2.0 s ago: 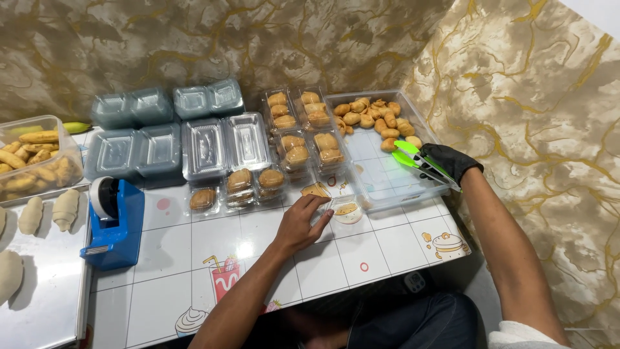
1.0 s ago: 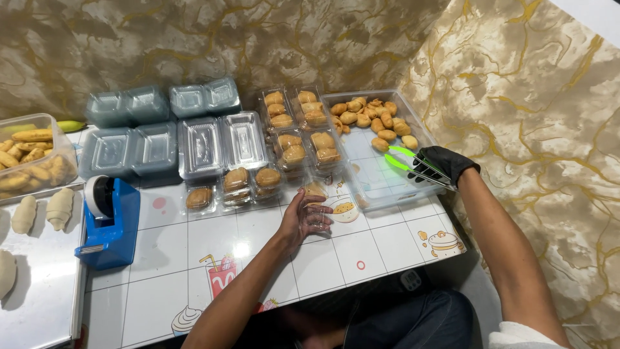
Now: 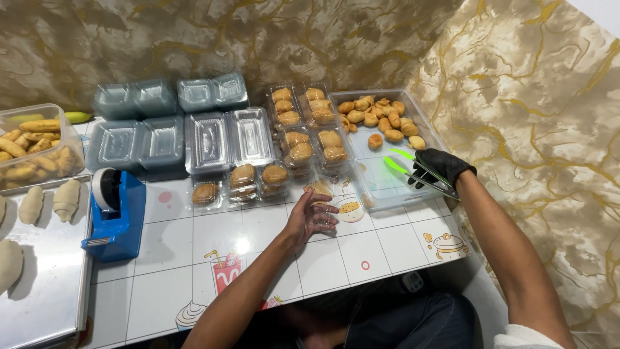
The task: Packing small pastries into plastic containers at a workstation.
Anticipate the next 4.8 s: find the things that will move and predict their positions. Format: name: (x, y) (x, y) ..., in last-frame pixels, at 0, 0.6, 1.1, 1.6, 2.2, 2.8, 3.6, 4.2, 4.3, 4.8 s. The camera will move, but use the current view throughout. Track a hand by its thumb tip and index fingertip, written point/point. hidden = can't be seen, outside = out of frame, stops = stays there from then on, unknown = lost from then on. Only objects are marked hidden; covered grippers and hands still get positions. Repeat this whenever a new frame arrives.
green-tipped metal tongs: (417, 172) (398, 160) (397, 157) (392, 155) (379, 148) (370, 144) (392, 155) (353, 213) (350, 215) (355, 207)
round golden pastry: (375, 142) (375, 142) (375, 142) (375, 142) (347, 138) (330, 132) (342, 135) (324, 226) (319, 229) (304, 228)
right hand: (417, 154)/(413, 158) (400, 160)/(406, 162) (403, 157)/(408, 150) (399, 152)/(405, 151) (384, 146)/(387, 143) (369, 131)/(376, 130) (392, 137)/(382, 132) (362, 217)/(355, 204) (357, 225)/(351, 209) (359, 218)/(363, 209)

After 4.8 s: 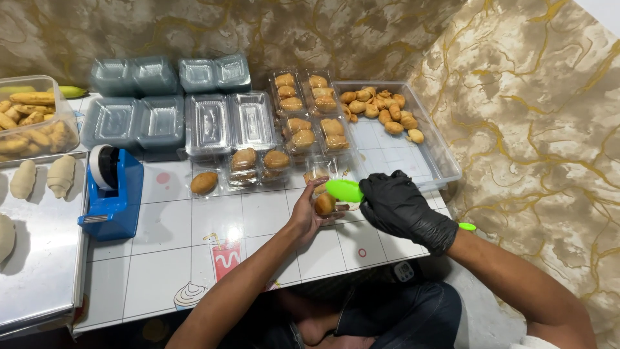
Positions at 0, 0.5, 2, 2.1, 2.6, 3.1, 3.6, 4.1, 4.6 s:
green-tipped metal tongs: (358, 194) (369, 187) (386, 146) stops
small clear plastic clamshell container: (324, 197) (326, 195) (327, 185) (332, 186) (334, 189) (342, 191) (338, 190) (345, 193) (337, 192)
round golden pastry: (325, 204) (328, 203) (330, 185) (335, 185) (335, 189) (343, 191) (340, 191) (347, 195) (338, 193)
strip of clear adhesive tape: hidden hidden hidden hidden hidden hidden hidden (107, 227) (148, 233)
left hand: (311, 184)/(328, 180) (308, 179)/(325, 177) (326, 186)/(319, 183) (331, 187)/(323, 181) (159, 174)/(159, 170) (113, 194)/(101, 203) (104, 200)/(104, 204) (101, 228)/(111, 238) (142, 233)/(145, 230)
right hand: (362, 205)/(367, 197) (373, 184)/(369, 178) (335, 183)/(333, 180) (333, 184)/(331, 179) (334, 188)/(333, 184) (343, 185)/(352, 192) (342, 187)/(340, 184) (347, 187)/(352, 202) (339, 189)/(336, 183)

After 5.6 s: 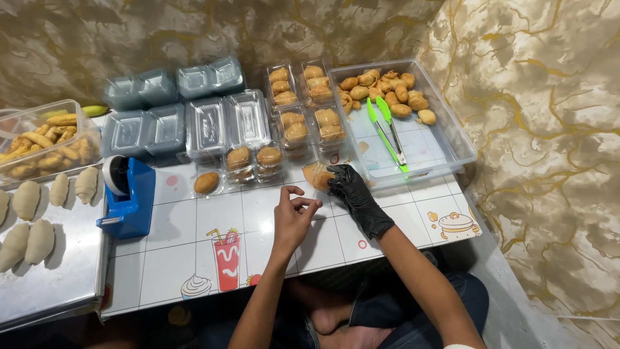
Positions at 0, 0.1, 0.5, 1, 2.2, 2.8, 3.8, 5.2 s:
small clear plastic clamshell container: (324, 180) (323, 182) (322, 184) (320, 185) (319, 194) (320, 194) (322, 196) (319, 200)
round golden pastry: (324, 180) (323, 182) (322, 184) (320, 186) (318, 193) (319, 193) (321, 194) (319, 198)
left hand: (318, 203)/(304, 195) (315, 202)/(301, 194) (313, 203)/(302, 189) (315, 203)/(300, 189) (315, 199)/(305, 193) (309, 204)/(303, 191) (307, 202)/(308, 199) (308, 204)/(294, 203)
right hand: (326, 180)/(330, 167) (324, 182)/(328, 169) (323, 185)/(327, 172) (323, 185)/(325, 173) (317, 195)/(315, 180) (318, 195)/(318, 178) (321, 191)/(320, 176) (317, 201)/(318, 177)

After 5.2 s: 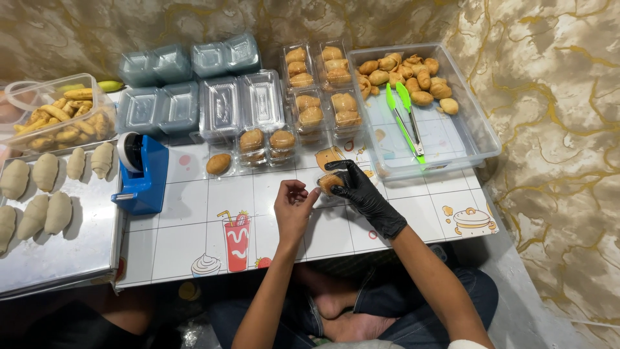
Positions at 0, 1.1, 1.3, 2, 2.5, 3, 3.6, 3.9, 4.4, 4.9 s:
left hand: (319, 189)/(305, 187) (312, 195)/(316, 190) (315, 195)/(317, 191) (315, 194)/(318, 197) (315, 196)/(320, 206) (313, 196)/(318, 212) (304, 199)/(314, 212) (309, 200)/(315, 209) (299, 199)/(311, 214) (303, 201)/(306, 203)
right hand: (328, 186)/(330, 162) (328, 185)/(332, 161) (327, 185)/(331, 162) (325, 189)/(328, 166) (325, 188)/(324, 170) (322, 193)/(320, 174) (325, 188)/(320, 171) (322, 192)/(318, 174) (322, 195)/(318, 178) (324, 201)/(328, 176)

